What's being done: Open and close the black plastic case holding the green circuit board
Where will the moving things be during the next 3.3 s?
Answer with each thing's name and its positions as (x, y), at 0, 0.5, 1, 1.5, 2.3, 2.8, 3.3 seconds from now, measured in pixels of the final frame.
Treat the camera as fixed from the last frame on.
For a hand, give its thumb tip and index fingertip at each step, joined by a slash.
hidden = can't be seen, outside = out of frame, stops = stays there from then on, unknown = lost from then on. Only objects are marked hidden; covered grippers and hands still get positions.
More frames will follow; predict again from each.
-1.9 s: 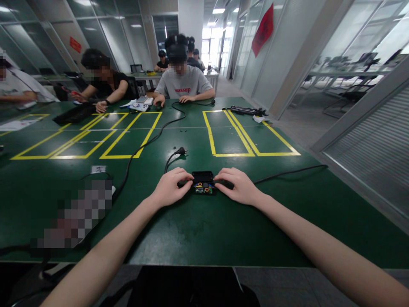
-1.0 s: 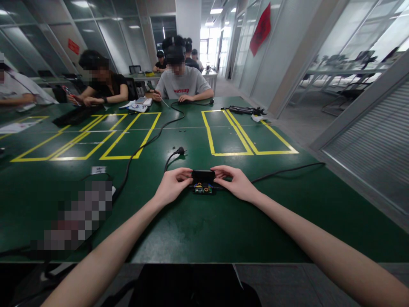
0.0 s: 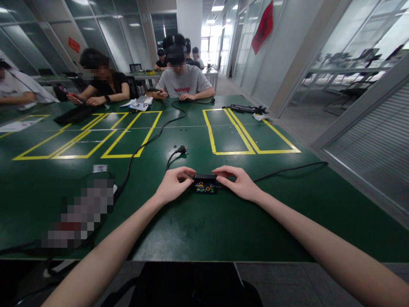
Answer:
black plastic case lid: (205, 178) (206, 184) (205, 185) (206, 185) (214, 189) (209, 184) (210, 185)
black plastic case base: (206, 191) (206, 189) (206, 190) (207, 190) (214, 195) (209, 190) (210, 191)
left hand: (192, 180)/(197, 175) (200, 184)/(202, 182) (206, 193)/(200, 188) (209, 194)/(206, 185) (208, 194)/(215, 180) (205, 190)/(206, 179) (210, 191)/(209, 179)
right hand: (216, 178)/(211, 175) (212, 190)/(207, 184) (211, 192)/(205, 184) (208, 188)/(211, 188) (213, 179)/(218, 192) (214, 191)/(210, 180) (215, 191)/(212, 184)

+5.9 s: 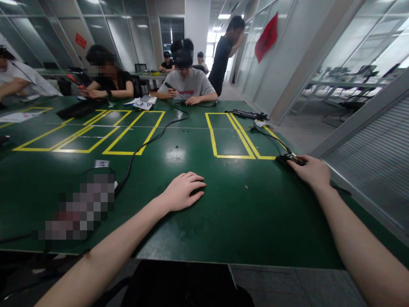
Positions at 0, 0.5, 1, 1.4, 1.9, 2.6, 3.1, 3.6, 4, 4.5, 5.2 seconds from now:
black plastic case lid: (289, 157) (243, 166) (198, 196) (203, 183) (201, 177) stops
black plastic case base: (283, 161) (239, 173) (204, 214) (204, 214) (204, 214) (202, 211) (205, 202) (207, 200) (207, 200) (203, 190) (203, 186)
green circuit board with black power cord: (289, 158) (243, 167) (207, 199) (207, 195) (204, 193) (204, 191) (204, 188) (204, 181) (206, 197) (203, 186) (202, 183)
left hand: (203, 193)/(206, 188) (203, 191)/(206, 186) (206, 213)/(199, 200) (206, 207)/(204, 186) (194, 195)/(193, 192) (192, 193)/(195, 186) (194, 187)/(195, 183) (192, 180)/(193, 181) (192, 197)/(194, 197) (191, 185)/(193, 186) (191, 181)/(193, 184)
right hand: (288, 161)/(293, 162) (244, 169)/(244, 165) (205, 205)/(200, 197) (208, 197)/(207, 191) (208, 198)/(206, 190) (208, 210)/(206, 184) (212, 193)/(204, 182) (220, 182)/(219, 184) (219, 194)/(219, 198) (215, 187)/(212, 186) (216, 183)/(212, 185)

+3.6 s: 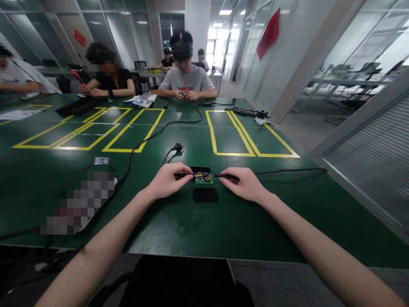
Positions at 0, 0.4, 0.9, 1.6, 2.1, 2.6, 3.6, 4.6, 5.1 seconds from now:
black plastic case lid: (201, 171) (201, 171) (201, 171) (201, 171) (201, 171) (206, 172) (208, 182) (203, 183) (211, 185)
black plastic case base: (205, 195) (205, 195) (202, 187) (202, 184) (201, 183) (203, 184) (203, 185) (202, 185) (211, 188)
green circuit board with black power cord: (203, 178) (206, 194) (202, 183) (202, 180) (201, 180) (202, 181) hidden hidden hidden
left hand: (192, 177)/(192, 178) (191, 195)/(193, 195) (190, 182)/(192, 183) (190, 178)/(193, 181) (188, 173)/(192, 173) (192, 172)/(192, 172) (193, 177)/(195, 175) (205, 188)/(201, 182) (201, 189)/(210, 176)
right hand: (219, 180)/(219, 182) (219, 192)/(218, 195) (214, 184)/(211, 183) (215, 180)/(211, 182) (214, 177)/(210, 174) (212, 173)/(212, 171) (215, 181)/(209, 180) (207, 183)/(207, 184) (212, 173)/(218, 188)

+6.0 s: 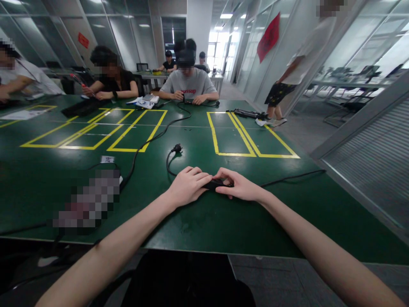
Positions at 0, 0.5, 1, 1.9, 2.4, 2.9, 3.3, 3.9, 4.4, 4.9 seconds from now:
black plastic case lid: (215, 182) (246, 148) (282, 156) (278, 155) (278, 156) (272, 156) (215, 177) (209, 182) (208, 177) (208, 177)
black plastic case base: (214, 188) (245, 151) (280, 159) (272, 164) (270, 162) (265, 162) (216, 192) (209, 207) stops
green circuit board with black power cord: hidden hidden hidden (273, 160) (278, 157) (272, 159) (217, 183) (208, 195) stops
left hand: (207, 188)/(210, 180) (203, 186)/(205, 179) (202, 186)/(203, 182) (202, 187)/(203, 182) (202, 187)/(203, 182) (202, 187)/(204, 182) (209, 192)/(209, 181) (207, 207)/(203, 187) (208, 205)/(205, 184) (206, 210)/(208, 182)
right hand: (213, 190)/(214, 184) (245, 153)/(251, 153) (280, 161)/(289, 159) (278, 156)/(280, 154) (271, 157)/(279, 159) (264, 161)/(269, 159) (216, 188)/(214, 182) (216, 198)/(212, 191) (215, 196)/(214, 191) (212, 195)/(213, 192)

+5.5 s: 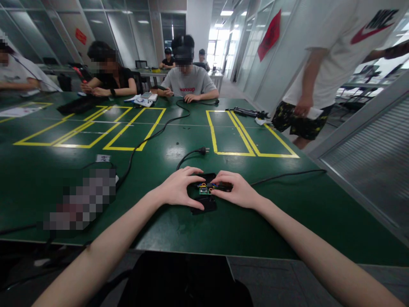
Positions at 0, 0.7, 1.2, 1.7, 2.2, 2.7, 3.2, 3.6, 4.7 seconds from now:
black plastic case base: (204, 207) (206, 199) (206, 199) (205, 193) (208, 193) (205, 189) stops
left hand: (202, 211)/(206, 183) (197, 186)/(196, 181) (188, 186)/(189, 187) (190, 188)/(191, 187) (194, 188)/(197, 189) (193, 184)/(194, 187) (194, 175)/(195, 171) (196, 175)/(197, 170) (201, 182)/(201, 180)
right hand: (210, 192)/(209, 188) (216, 186)/(212, 181) (222, 188)/(223, 190) (219, 189)/(221, 191) (219, 196)/(225, 192) (215, 191)/(217, 190) (214, 176)/(212, 172) (215, 177)/(211, 170) (213, 184)/(210, 178)

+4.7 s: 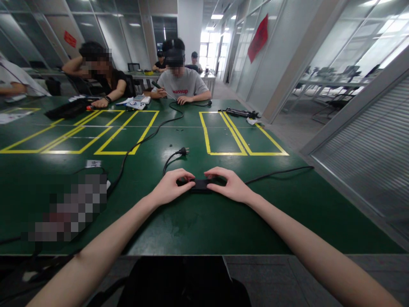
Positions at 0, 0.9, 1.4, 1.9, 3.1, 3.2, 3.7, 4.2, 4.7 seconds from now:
black plastic case lid: (201, 183) (203, 187) (209, 185) (204, 185) (276, 144) (278, 147) (271, 154) stops
black plastic case base: (201, 189) (205, 194) (210, 192) (204, 190) (276, 148) (277, 150) (270, 157) (270, 162) (269, 161)
left hand: (194, 183)/(196, 181) (206, 196)/(201, 184) (198, 193)/(206, 181) (203, 193)/(202, 181) (200, 189)/(202, 184) (199, 189)/(202, 185) stops
right hand: (206, 185)/(204, 179) (206, 180)/(208, 189) (209, 174)/(220, 190) (207, 190)/(202, 183) (271, 145)/(281, 148) (273, 150)/(282, 149) (263, 157)/(269, 152) (278, 151)/(275, 153) (268, 154)/(276, 152)

